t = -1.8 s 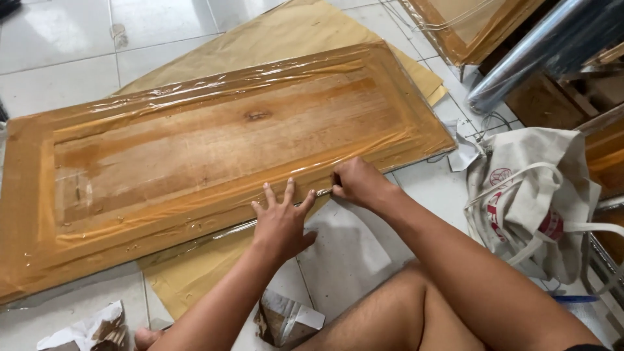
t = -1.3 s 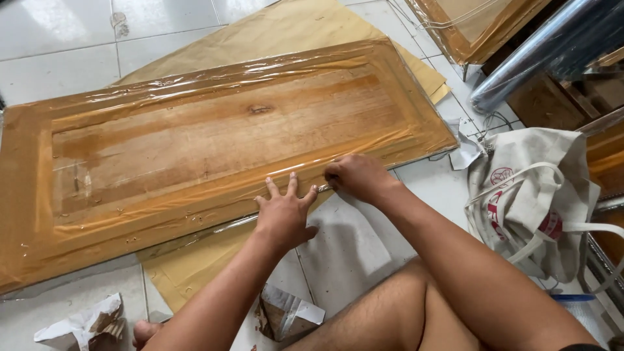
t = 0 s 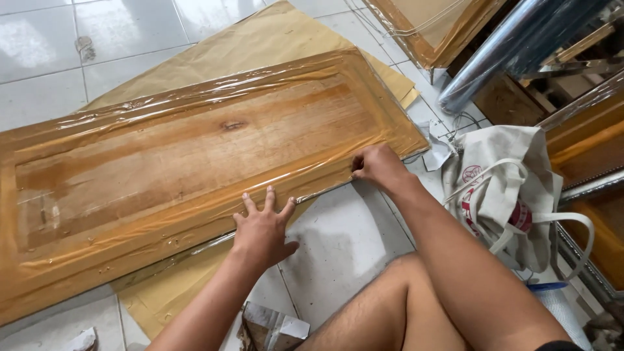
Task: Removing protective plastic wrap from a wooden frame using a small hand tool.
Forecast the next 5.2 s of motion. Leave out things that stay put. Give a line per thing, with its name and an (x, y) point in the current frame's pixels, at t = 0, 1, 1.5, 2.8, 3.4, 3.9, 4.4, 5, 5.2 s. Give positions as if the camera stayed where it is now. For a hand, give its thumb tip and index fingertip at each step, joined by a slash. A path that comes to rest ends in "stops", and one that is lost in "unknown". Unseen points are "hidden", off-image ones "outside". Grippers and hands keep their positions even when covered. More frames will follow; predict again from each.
left hand: (296, 247)/(292, 201) (287, 226)/(290, 203) (275, 224)/(270, 226) (361, 217)/(355, 181) (362, 215)/(356, 181) (362, 215)/(357, 180) (357, 214)/(359, 200) (374, 206)/(369, 176) (391, 202)/(383, 168)
right hand: (353, 178)/(354, 172) (328, 196)/(336, 187) (332, 212)/(333, 205) (385, 177)/(385, 172) (372, 175)/(374, 172) (384, 176)/(381, 172) (404, 169)/(392, 162) (411, 160)/(410, 155) (414, 151)/(415, 151)

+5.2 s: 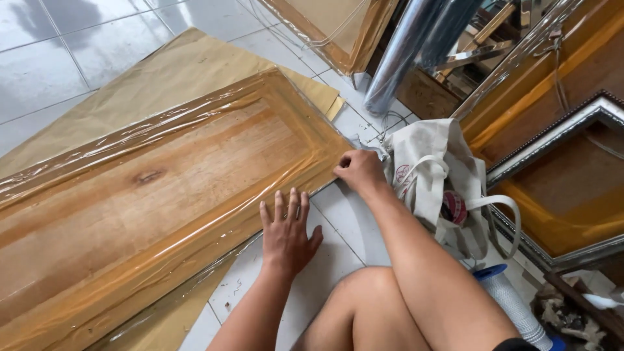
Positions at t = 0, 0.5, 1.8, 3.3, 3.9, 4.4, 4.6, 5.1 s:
left hand: (316, 232)/(303, 197) (317, 232)/(306, 196) (330, 215)/(328, 182) (328, 214)/(330, 190) stops
right hand: (336, 171)/(337, 170) (337, 171)/(339, 177) (356, 162)/(358, 164) (363, 160)/(369, 165) (364, 160)/(369, 164) (361, 158)/(367, 163) (366, 152)/(369, 161) (364, 158)/(367, 158)

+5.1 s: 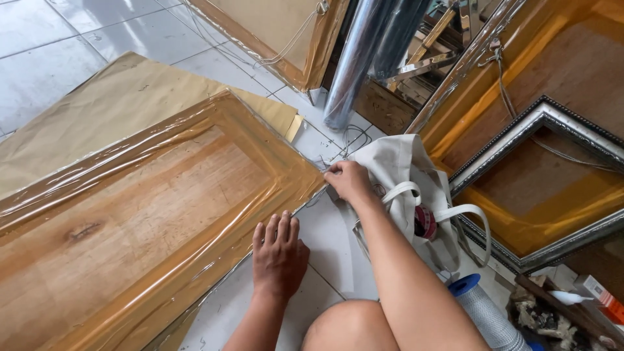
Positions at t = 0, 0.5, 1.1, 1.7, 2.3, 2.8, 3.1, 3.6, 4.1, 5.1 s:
screwdriver with red collar: hidden hidden hidden hidden hidden outside outside (310, 267) (306, 261) (299, 273)
left hand: (296, 242)/(291, 218) (298, 244)/(293, 221) (275, 231)/(272, 219) (278, 223)/(274, 229) (264, 229)/(264, 231) outside outside outside/(201, 335) (271, 268)/(269, 227) (289, 271)/(272, 226)
right hand: (328, 176)/(331, 175) (339, 168)/(342, 173) (338, 182)/(337, 182) (293, 216)/(287, 209) (271, 215)/(276, 213) outside outside (308, 249)/(313, 247) (306, 249)/(304, 235) (308, 254)/(300, 234)

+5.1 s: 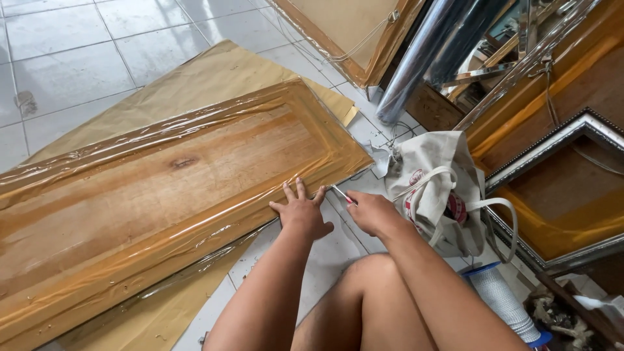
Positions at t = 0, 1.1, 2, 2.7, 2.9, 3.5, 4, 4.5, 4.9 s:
screwdriver with red collar: (352, 201) (343, 202) (343, 201) (366, 201) (355, 238) stops
left hand: (331, 227)/(322, 190) (332, 228)/(323, 189) (333, 227)/(322, 188) (324, 217)/(322, 186) (325, 215)/(323, 185) (325, 217)/(323, 186) (324, 217)/(322, 186) (325, 218)/(323, 186) (320, 211)/(320, 190)
right hand: (352, 209)/(346, 196) (347, 205)/(345, 196) (340, 212)/(342, 200) (359, 195)/(364, 211) (348, 201)/(353, 206) (338, 185)/(337, 184) (339, 175)/(339, 177) (335, 190)/(335, 186) (343, 188)/(344, 184)

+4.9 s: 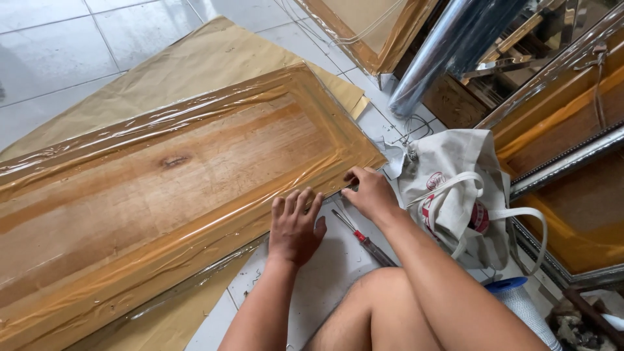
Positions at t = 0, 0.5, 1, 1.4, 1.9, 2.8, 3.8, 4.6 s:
tape-edged wooden frame panel: (142, 206) (142, 206) (142, 206) (132, 205) (126, 200) (116, 191) (134, 184) (71, 181)
left hand: (320, 218)/(320, 196) (225, 273)/(226, 264) (67, 305)/(89, 344) (126, 326)/(118, 321) (69, 337)/(65, 286) (65, 343)/(60, 285) outside outside
right hand: (345, 193)/(346, 188) (308, 227)/(307, 219) (218, 241)/(212, 264) (257, 220)/(268, 227) (275, 186)/(278, 195) (176, 234)/(187, 238) (151, 262)/(186, 251) (123, 237)/(136, 224)

